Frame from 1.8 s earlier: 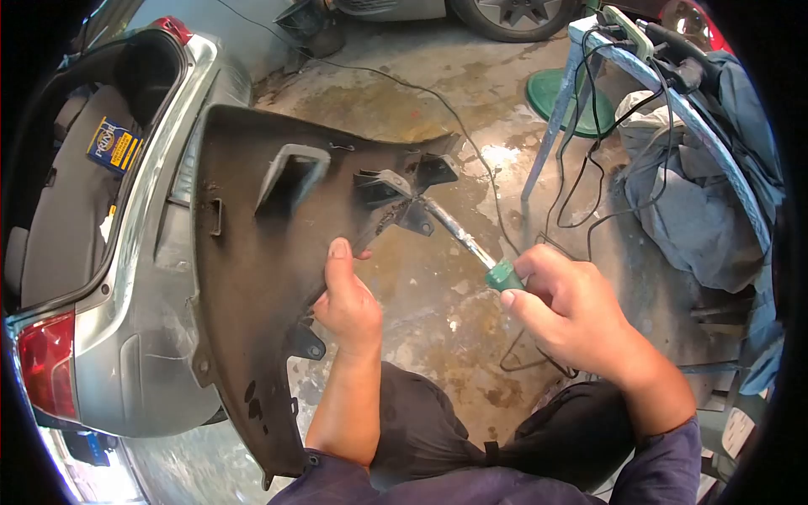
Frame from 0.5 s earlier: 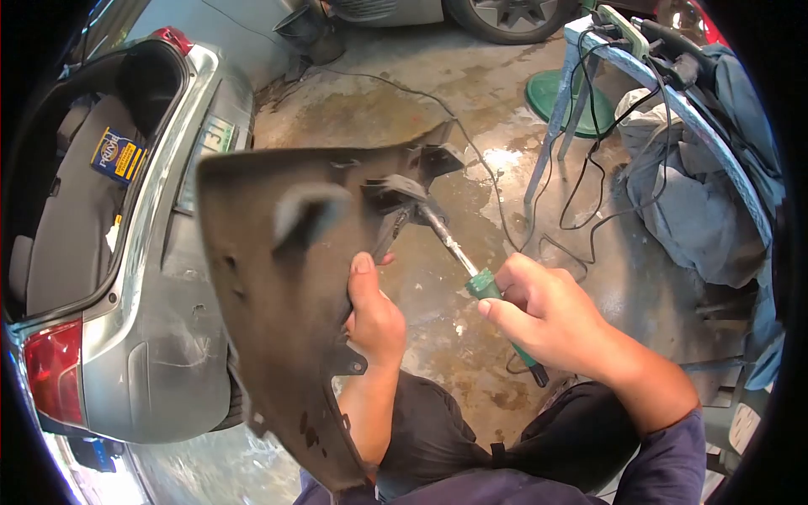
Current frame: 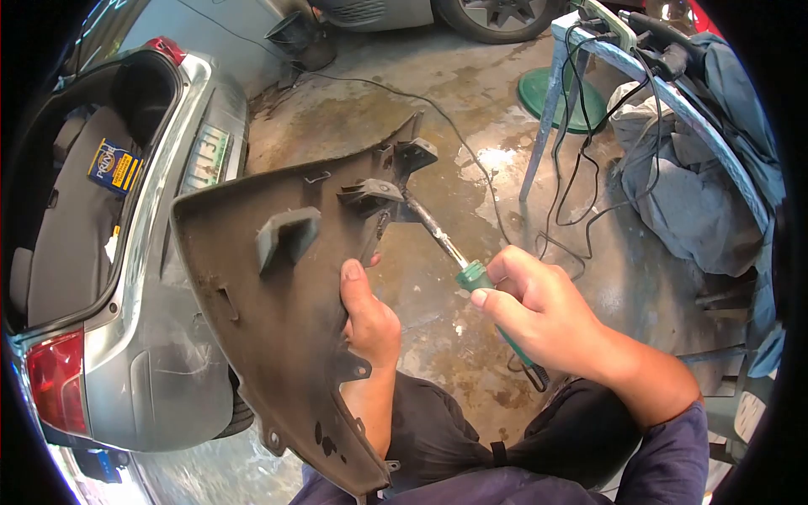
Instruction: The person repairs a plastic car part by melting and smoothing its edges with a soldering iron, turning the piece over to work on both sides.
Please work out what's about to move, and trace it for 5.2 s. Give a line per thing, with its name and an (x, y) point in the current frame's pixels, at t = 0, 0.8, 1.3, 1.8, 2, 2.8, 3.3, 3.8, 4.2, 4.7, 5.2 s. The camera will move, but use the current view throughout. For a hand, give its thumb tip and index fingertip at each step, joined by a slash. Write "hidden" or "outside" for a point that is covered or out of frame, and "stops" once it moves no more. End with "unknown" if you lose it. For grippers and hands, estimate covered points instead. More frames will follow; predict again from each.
dark gray plastic car panel: (288, 288) (311, 297) (314, 298) (317, 291) (315, 291) (310, 286) (315, 269) (307, 266) stops
green-handled soldering iron: (475, 278) (475, 283) (467, 293) (475, 286) (475, 287) (478, 291) (500, 262) (501, 259) (505, 256) (501, 258) hidden
left hand: (349, 265)/(357, 254) (357, 262)/(359, 245) (358, 264)/(364, 247) (358, 268)/(366, 251) (356, 264)/(369, 246) (356, 270)/(355, 251) (354, 262)/(354, 240) stops
right hand: (479, 294)/(497, 294) (478, 303)/(495, 297) (470, 312)/(486, 309) (480, 306)/(498, 300) (481, 306)/(499, 299) (486, 311)/(500, 303) (513, 278)/(516, 265) (516, 274)/(516, 262) stops

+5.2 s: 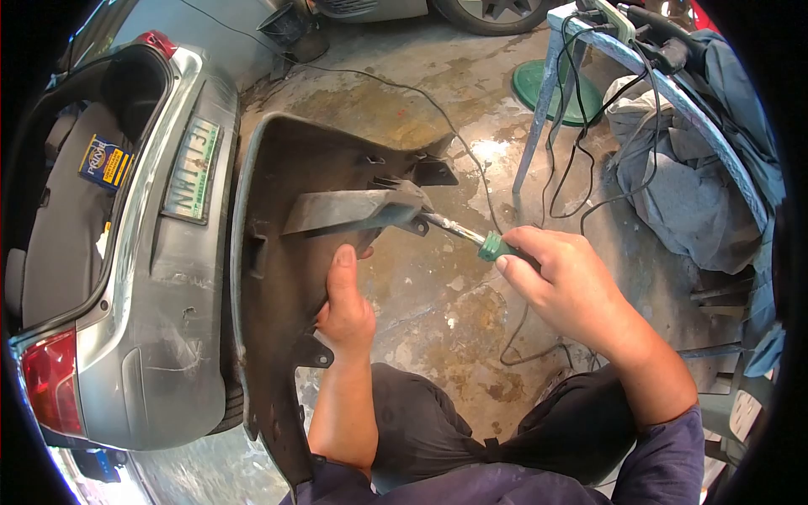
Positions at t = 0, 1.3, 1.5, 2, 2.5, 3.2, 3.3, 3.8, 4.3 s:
dark gray plastic car panel: (288, 256) (282, 261) (282, 261) (281, 257) (282, 255) (313, 255) (316, 256) (316, 257) (289, 249)
left hand: (343, 256)/(332, 230) (335, 253)/(346, 240) (338, 257)/(332, 236) (336, 250)/(346, 241) (341, 254)/(349, 246) (350, 256)/(344, 236) (353, 257)/(349, 238) (352, 255)/(345, 231) (340, 252)/(335, 231)

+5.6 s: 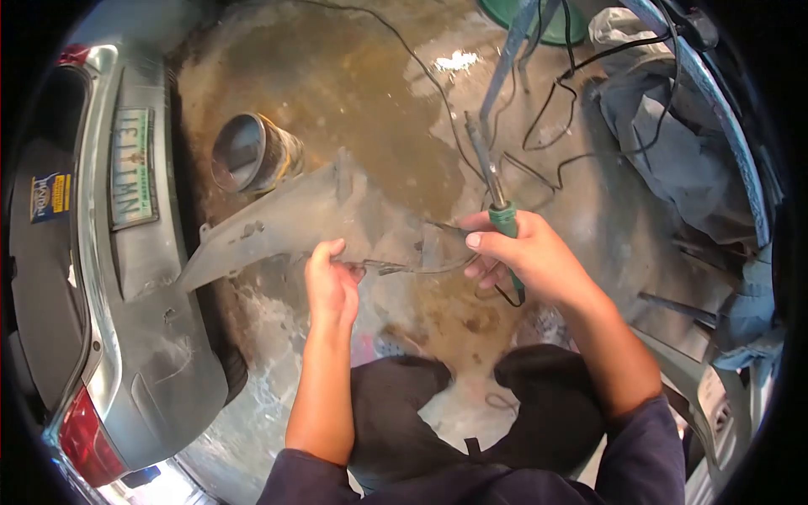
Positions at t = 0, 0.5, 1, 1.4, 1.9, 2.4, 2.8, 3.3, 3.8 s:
dark gray plastic car panel: (331, 225) (254, 435) hidden hidden hidden hidden hidden hidden hidden
green-handled soldering iron: (502, 218) outside hidden hidden hidden hidden hidden hidden hidden
left hand: (337, 239)/(341, 238) (290, 462)/(349, 429) unknown
right hand: (475, 235)/(466, 228) outside unknown

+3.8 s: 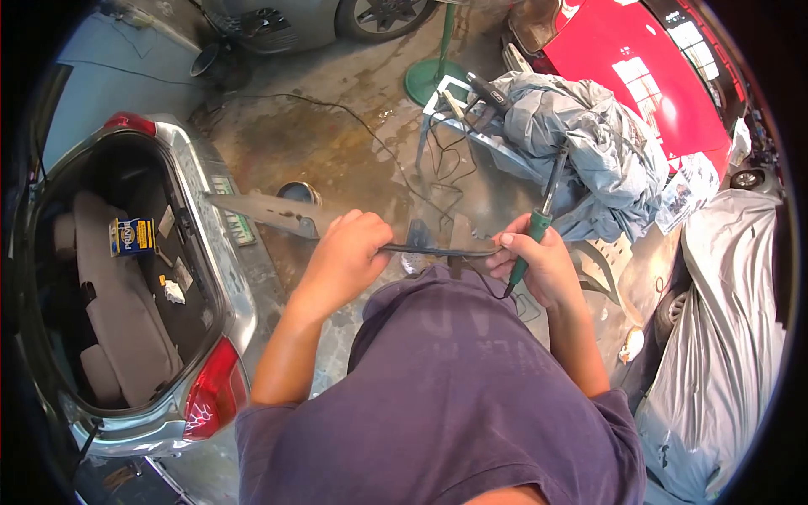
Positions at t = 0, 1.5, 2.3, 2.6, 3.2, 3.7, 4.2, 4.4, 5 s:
dark gray plastic car panel: (385, 240) (238, 250) (182, 259) (213, 243) (258, 220) (259, 202) (255, 217) (252, 218) (252, 203)
green-handled soldering iron: (539, 223) (527, 220) (488, 39) (433, 96) (378, 213) (375, 218) (389, 231) (389, 228) (387, 216)
left hand: (385, 254)/(388, 243) (231, 263)/(247, 224) (205, 273)/(198, 250) (232, 266)/(227, 247) (280, 250)/(278, 223) (284, 233)/(281, 209) (286, 247)/(280, 218) (285, 247)/(278, 218) (284, 233)/(279, 205)
right hand: (508, 231)/(505, 230) (528, 231)/(520, 219) (565, 74)/(504, 19) (521, 72)/(435, 51) (409, 201)/(373, 174) (396, 202)/(370, 181) (406, 214)/(382, 194) (405, 212)/(381, 192) (408, 201)/(380, 179)

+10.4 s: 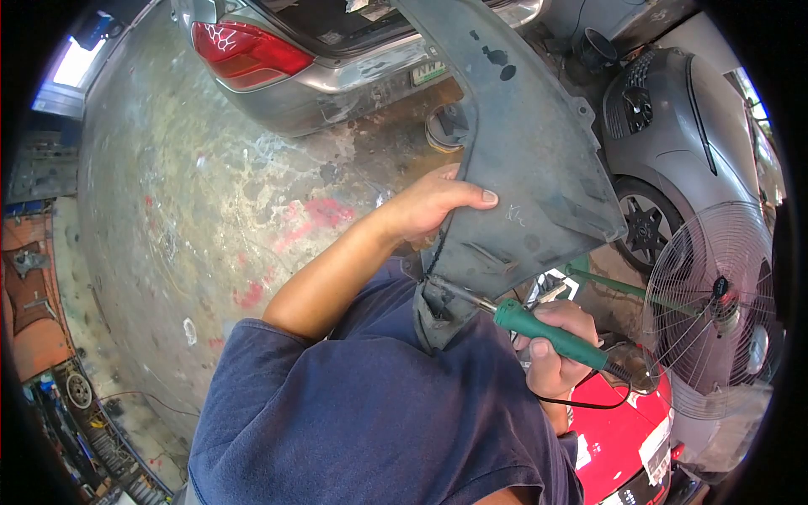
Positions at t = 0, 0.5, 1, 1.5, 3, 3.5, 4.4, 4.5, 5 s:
dark gray plastic car panel: (525, 157) (526, 156) (529, 157) (525, 154) (421, 81) (339, 31) (317, 36) (318, 37) (333, 29)
green-handled soldering iron: (511, 316) (511, 316) (518, 320) (510, 318) (587, 357) (556, 345) (548, 330) (549, 332) (545, 347)
left hand: (494, 198)/(508, 179) (495, 198)/(507, 181) (498, 197)/(511, 180) (494, 197)/(507, 179) (389, 101)/(409, 88) (338, 61)/(369, 41) (328, 68)/(339, 34) (328, 69)/(338, 36) (341, 75)/(347, 37)
right hand: (524, 340)/(542, 315) (524, 341)/(542, 315) (533, 345)/(549, 319) (522, 344)/(542, 319) (590, 406)/(631, 364) (541, 392)/(584, 366) (529, 372)/(568, 356) (530, 377)/(567, 360) (535, 389)/(564, 371)

